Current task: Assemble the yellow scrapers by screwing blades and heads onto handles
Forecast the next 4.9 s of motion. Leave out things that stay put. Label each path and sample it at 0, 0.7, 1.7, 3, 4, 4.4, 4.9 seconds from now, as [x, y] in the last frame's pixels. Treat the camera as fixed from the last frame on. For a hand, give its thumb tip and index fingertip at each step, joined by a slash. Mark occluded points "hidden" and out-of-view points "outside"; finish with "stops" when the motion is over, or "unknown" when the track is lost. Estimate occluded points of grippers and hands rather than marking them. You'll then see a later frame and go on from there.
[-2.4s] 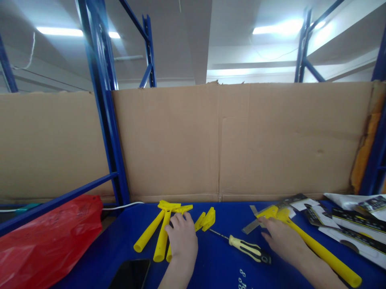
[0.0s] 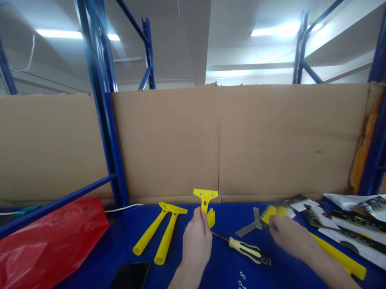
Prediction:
yellow scraper handle: [204, 209] [210, 229] [217, 245] [236, 256] [238, 258] [243, 259] [248, 257]
metal scraper blade: [257, 218] [258, 215] [241, 219] [234, 219] [230, 226] [231, 228] [233, 222]
left hand: [202, 213]/[205, 214] [206, 213]/[212, 224] [220, 222]/[218, 224] [242, 249]/[244, 237] [225, 217]/[227, 228] [224, 223]/[226, 226] [224, 222]/[224, 222]
right hand: [275, 223]/[271, 230] [265, 215]/[261, 221] [244, 219]/[242, 222] [241, 221]/[238, 220] [237, 224]/[234, 226] [238, 223]/[240, 228] [241, 218]/[242, 227]

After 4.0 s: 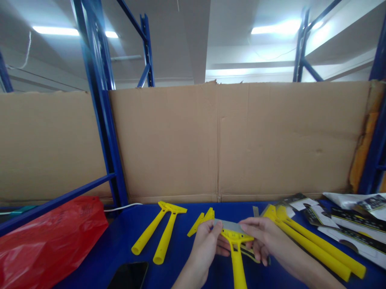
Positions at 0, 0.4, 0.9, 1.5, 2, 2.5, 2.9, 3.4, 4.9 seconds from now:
yellow scraper handle: [237, 257] [242, 258] [248, 257] [251, 252] [248, 253] [248, 252] [250, 255] stops
metal scraper blade: [229, 226] [230, 227] [232, 221] [231, 216] [227, 218] [225, 218] [233, 222] [235, 222] [230, 221]
left hand: [224, 216]/[226, 227] [223, 222]/[225, 226] [223, 221]/[223, 221] [220, 219]/[220, 217] [217, 220]/[217, 217] [221, 220]/[221, 214] [228, 225]/[227, 217] [230, 219]/[227, 217] [196, 226]/[205, 222]
right hand: [236, 223]/[234, 225] [237, 223]/[240, 227] [240, 217]/[241, 226] [235, 221]/[236, 233] [234, 229]/[233, 238] [231, 229]/[233, 238] [233, 224]/[235, 240] [231, 220]/[238, 247] [239, 249]/[236, 240]

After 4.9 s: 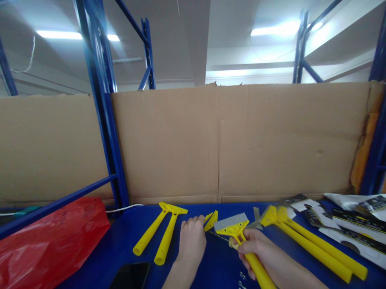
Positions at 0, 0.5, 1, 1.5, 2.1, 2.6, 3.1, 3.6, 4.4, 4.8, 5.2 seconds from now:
yellow scraper head plate: [206, 218] [195, 210] [192, 213] [203, 205] [224, 219] [232, 229] [232, 230] [234, 230] [235, 228] [234, 229] [236, 225]
left hand: [197, 227]/[205, 223] [190, 204]/[192, 207] [189, 210]/[180, 201] [204, 204]/[204, 202] [221, 214]/[220, 219] [225, 224]/[225, 226] [227, 227]/[225, 225] [228, 227]/[228, 227] [229, 224]/[225, 219] [219, 217]/[219, 215] [232, 239]/[234, 252]
right hand: [240, 250]/[237, 241] [241, 250]/[236, 242] [241, 251]/[235, 241] [241, 252]/[234, 242] [240, 254]/[233, 243] [240, 257]/[232, 245] [235, 252]/[233, 246] [230, 232]/[233, 244] [235, 231]/[237, 241] [236, 231]/[237, 242] [238, 229]/[241, 239]

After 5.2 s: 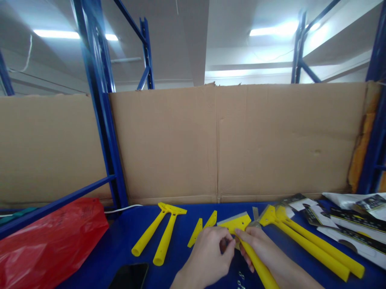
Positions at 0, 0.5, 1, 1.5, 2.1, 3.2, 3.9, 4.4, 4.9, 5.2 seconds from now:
yellow scraper handle: [252, 254] [254, 253] [252, 253] [250, 254] [248, 255] [248, 254] [252, 251] [247, 247] [244, 242] [243, 242]
metal scraper blade: [232, 218] [234, 216] [233, 217] [232, 217] [231, 220] [230, 219] [233, 211] [229, 210] [226, 207] [226, 208]
yellow scraper head plate: [235, 225] [236, 223] [234, 224] [235, 225] [233, 227] [232, 226] [235, 218] [231, 216] [228, 212] [227, 215]
small metal nut: hidden hidden hidden [223, 227] [224, 234] [225, 231] [228, 220] [224, 220] [221, 216] [221, 218]
left hand: [231, 239]/[233, 252] [239, 274]/[246, 270] [234, 270]/[244, 278] [224, 227]/[227, 235] [222, 230]/[223, 237] [230, 262]/[232, 263] [230, 263]/[230, 260] [222, 222]/[220, 225] [216, 211]/[216, 214] [217, 213]/[217, 215]
right hand: [237, 228]/[240, 239] [238, 226]/[242, 238] [237, 227]/[239, 238] [234, 229]/[236, 240] [232, 232]/[233, 242] [234, 230]/[236, 240] [232, 220]/[235, 230] [226, 217]/[229, 226] [224, 214]/[227, 223] [223, 214]/[226, 224]

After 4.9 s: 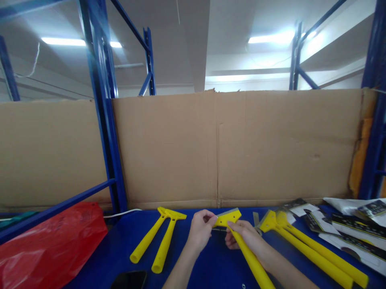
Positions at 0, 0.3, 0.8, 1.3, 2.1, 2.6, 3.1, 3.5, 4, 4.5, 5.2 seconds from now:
yellow scraper handle: [245, 250] [244, 249] [246, 254] [247, 255] [249, 256] [253, 257] [263, 259] [227, 202] [208, 201] [211, 199] [212, 199]
metal scraper blade: [226, 213] [226, 214] [227, 215] [224, 219] [229, 217] [232, 218] [228, 220] [225, 221] [221, 223] [223, 224] [225, 225]
yellow scraper head plate: [228, 218] [227, 221] [229, 220] [228, 224] [230, 224] [232, 225] [234, 225] [222, 224] hidden hidden hidden
small metal nut: [221, 222] [221, 224] hidden hidden [223, 230] hidden hidden hidden hidden hidden hidden
left hand: [216, 216]/[216, 220] [217, 218]/[217, 221] [221, 222]/[219, 222] [222, 228]/[217, 220] [221, 224]/[222, 224] [219, 232]/[226, 226] [219, 231]/[225, 229] [217, 230]/[220, 233] [219, 223]/[215, 225] [222, 225]/[218, 226] [224, 226]/[219, 227]
right hand: [224, 220]/[227, 230] [224, 220]/[226, 231] [224, 222]/[227, 232] [226, 226]/[226, 237] [228, 226]/[228, 236] [230, 224]/[230, 237] [232, 221]/[231, 239] [231, 231]/[231, 238] outside [236, 278]/[234, 282] [243, 288]/[237, 286]

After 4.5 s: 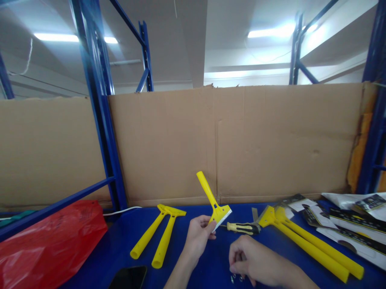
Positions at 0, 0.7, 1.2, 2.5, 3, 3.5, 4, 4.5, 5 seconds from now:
yellow scraper handle: [210, 195] [211, 195] [213, 195] [225, 199] [227, 199] [217, 197] [209, 197] stops
metal scraper blade: [223, 219] [224, 220] [226, 222] hidden hidden [228, 225] [221, 220] [219, 219] [217, 222]
cream and black screwdriver: [241, 229] [241, 229] [241, 229] [241, 229] [241, 229] [241, 229] [240, 228] [249, 209] [244, 216]
small metal screw: [232, 278] [234, 278] [232, 279] hidden hidden hidden hidden hidden [213, 218]
left hand: [221, 220]/[217, 221] [223, 221]/[219, 222] [225, 223]/[220, 223] [230, 229]/[227, 232] [227, 229]/[227, 233] [229, 225]/[222, 226] [221, 220]/[217, 222] stops
right hand: [234, 271]/[233, 275] [242, 280]/[236, 279] [236, 280]/[233, 283] [226, 227]/[223, 234] [227, 224]/[229, 230] [236, 217]/[234, 224] [248, 232]/[238, 223] [253, 205]/[250, 200] [250, 212]/[247, 208]

